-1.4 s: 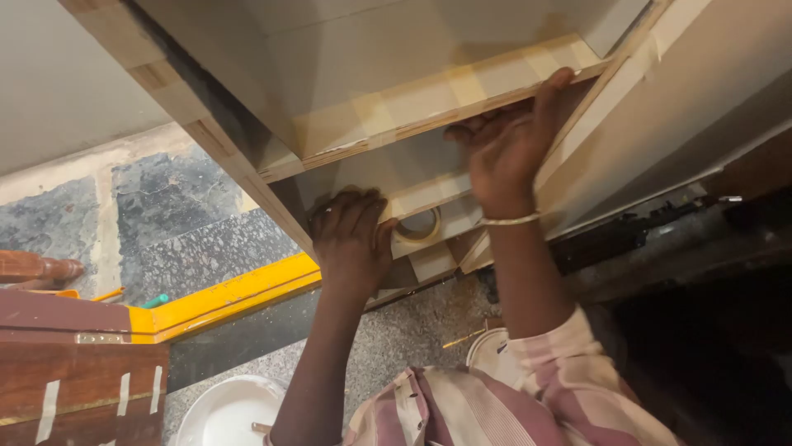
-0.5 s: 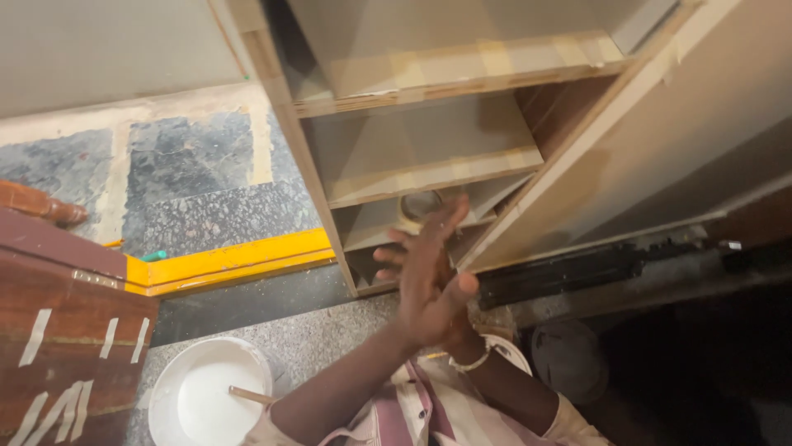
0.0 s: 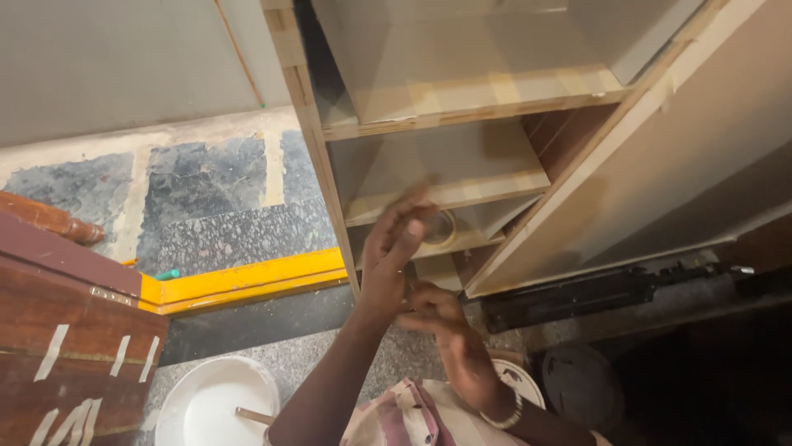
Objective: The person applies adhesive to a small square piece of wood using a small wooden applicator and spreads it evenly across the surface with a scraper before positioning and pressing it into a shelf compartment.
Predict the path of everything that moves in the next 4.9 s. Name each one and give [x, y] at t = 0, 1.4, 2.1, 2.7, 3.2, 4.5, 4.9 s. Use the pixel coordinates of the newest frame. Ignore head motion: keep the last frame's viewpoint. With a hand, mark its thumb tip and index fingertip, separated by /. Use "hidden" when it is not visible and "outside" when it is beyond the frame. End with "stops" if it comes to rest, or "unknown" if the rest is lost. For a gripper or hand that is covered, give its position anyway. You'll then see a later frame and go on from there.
small grey square laminate piece: [322, 59] [322, 59] [322, 59] [425, 27] [546, 105] outside outside
left hand: [418, 219]/[423, 190] [445, 270]/[464, 266] [413, 294]/[409, 309] [421, 358]/[405, 349] [376, 323]/[387, 331] outside outside
right hand: [455, 347]/[413, 304] [484, 338]/[442, 277] [498, 323]/[480, 321] [376, 123]/outside [542, 215]/[621, 154] outside outside

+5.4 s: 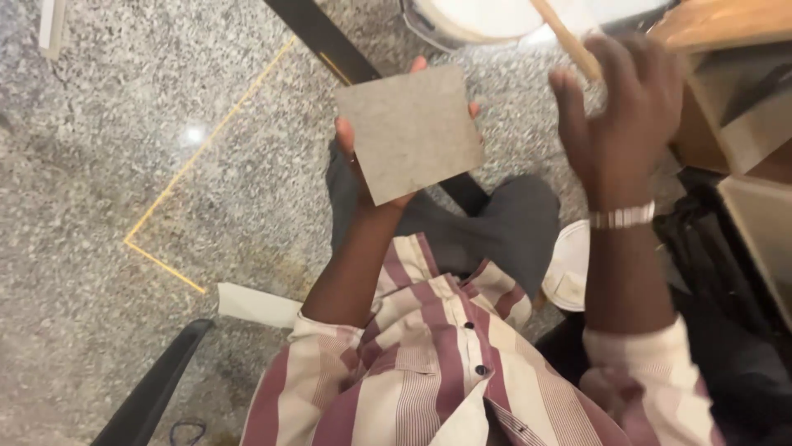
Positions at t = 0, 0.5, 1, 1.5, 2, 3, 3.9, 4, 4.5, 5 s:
small grey square laminate piece: [410, 133] [407, 112] [403, 94] [400, 93] [417, 68] [413, 71] [396, 71] [392, 76] [379, 92] [442, 108]
wooden applicator stick: [566, 37] outside [534, 61] [525, 60] [440, 161] [469, 138] [534, 7] outside [537, 33] hidden
left hand: [333, 126]/[423, 63] [328, 100]/[406, 46] [319, 78]/[404, 33] [335, 84]/[405, 42] [354, 58]/[419, 9] [322, 66]/[401, 8] [314, 57]/[378, 8] [311, 65]/[370, 17] [311, 73]/[387, 28] [440, 102]/[490, 91]
right hand: [558, 82]/[590, 61] [569, 36]/[575, 31] [527, 127]/[543, 104] [534, 112]/[525, 102] [472, 246]/[464, 217] [499, 211]/[488, 176] [546, 63]/[550, 25] [554, 47]/[548, 8] [555, 75]/[573, 40] [542, 281]/[550, 273]

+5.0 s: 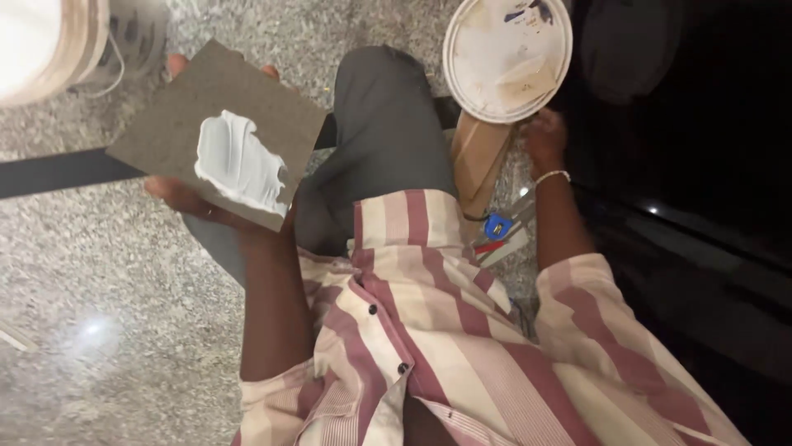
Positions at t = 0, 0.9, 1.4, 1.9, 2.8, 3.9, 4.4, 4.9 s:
small grey square laminate piece: [220, 134] [275, 108] [256, 100] [274, 149] [221, 180] [233, 116] [242, 95] [244, 116]
flat cream scraper card: [525, 83] [528, 130] [388, 97] [338, 99] [305, 67] [242, 238] [184, 154] [174, 164]
left hand: [150, 175]/[197, 95] [226, 131]/[253, 41] [212, 169]/[263, 100] [31, 235]/[160, 45] [89, 156]/[160, 51] [105, 80]/[159, 34] [126, 66]/outside [108, 82]/outside
right hand: [529, 117]/[533, 98] [532, 126]/[562, 114] [413, 84]/[372, 87] [363, 91]/[334, 59] [330, 59]/[295, 44] [316, 206]/[262, 199] [246, 135]/[204, 135] [237, 144]/[184, 140]

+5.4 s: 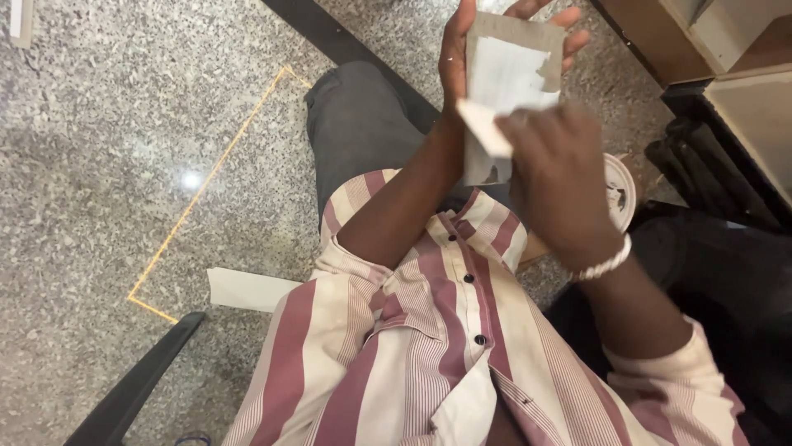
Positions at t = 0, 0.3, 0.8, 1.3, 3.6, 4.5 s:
small grey square laminate piece: [511, 89] [504, 91] [503, 87] [502, 97] [491, 67] [540, 95]
flat cream scraper card: [485, 128] [551, 189] [505, 161] [602, 150] [544, 215] [676, 92]
left hand: outside outside outside outside/[558, 11] outside [403, 62]/[472, 12]
right hand: [520, 152]/[501, 127] [556, 187]/[544, 163] [529, 161]/[517, 144] [594, 131]/[593, 111] [539, 220]/[539, 190] [709, 92]/[689, 47]

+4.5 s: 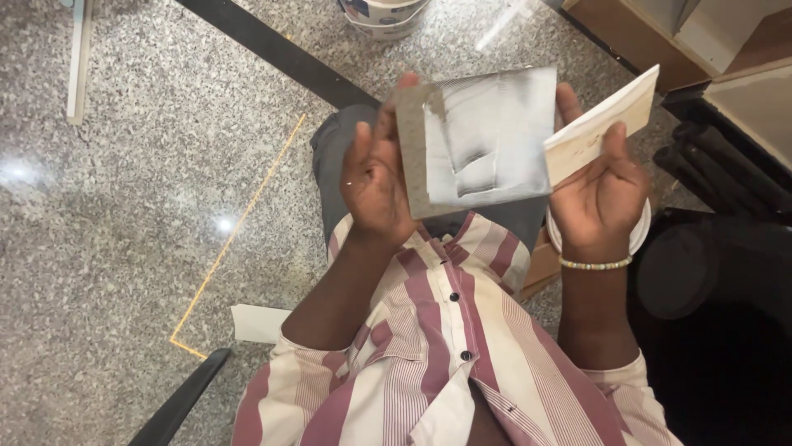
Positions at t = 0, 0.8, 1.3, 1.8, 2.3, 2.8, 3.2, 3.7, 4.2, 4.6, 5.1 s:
small grey square laminate piece: [478, 141] [453, 154] [451, 129] [448, 127] [440, 124] [434, 125] [423, 133] [418, 124] [325, 131] [299, 170] [285, 170]
flat cream scraper card: [600, 128] [631, 98] [420, 218] [434, 141] [455, 225] [448, 178] [510, 230] [478, 212] [446, 141] outside [377, 7]
left hand: [349, 129]/[410, 81] [408, 109]/[485, 92] [406, 85]/[475, 59] [401, 79]/[469, 56] [394, 71]/[459, 49] [384, 74]/[453, 54] [378, 72]/[447, 57] [367, 66]/[437, 50] [253, 83]/[307, 48] [231, 152]/[276, 116] [219, 155]/[261, 115]
right hand: [625, 126]/[605, 89] [623, 115]/[626, 76] [449, 234]/[422, 204] [451, 155]/[436, 142] [453, 216]/[434, 198] [473, 189]/[450, 169] [493, 225]/[488, 208] [497, 214]/[474, 191] [446, 148]/[436, 132] outside [379, 4]/[372, 6]

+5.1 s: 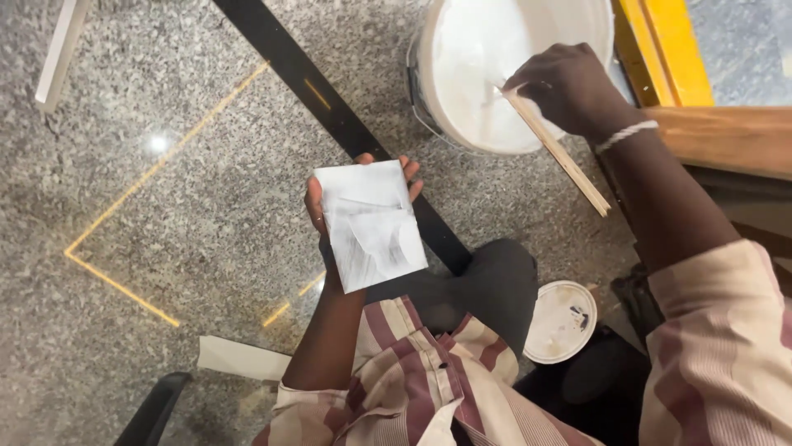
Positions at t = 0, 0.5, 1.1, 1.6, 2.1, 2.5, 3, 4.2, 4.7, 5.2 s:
small grey square laminate piece: [370, 224] [364, 239] [369, 246] [592, 336] outside outside outside hidden hidden outside
flat cream scraper card: [512, 90] [530, 33] [632, 23] outside outside outside outside hidden outside outside
left hand: [305, 183]/[368, 159] [290, 191]/[352, 162] [295, 195]/[368, 170] [617, 219]/[676, 246] outside outside outside unknown
right hand: [515, 89]/[508, 88] [528, 42]/[531, 33] [646, 39]/[660, 13] outside unknown

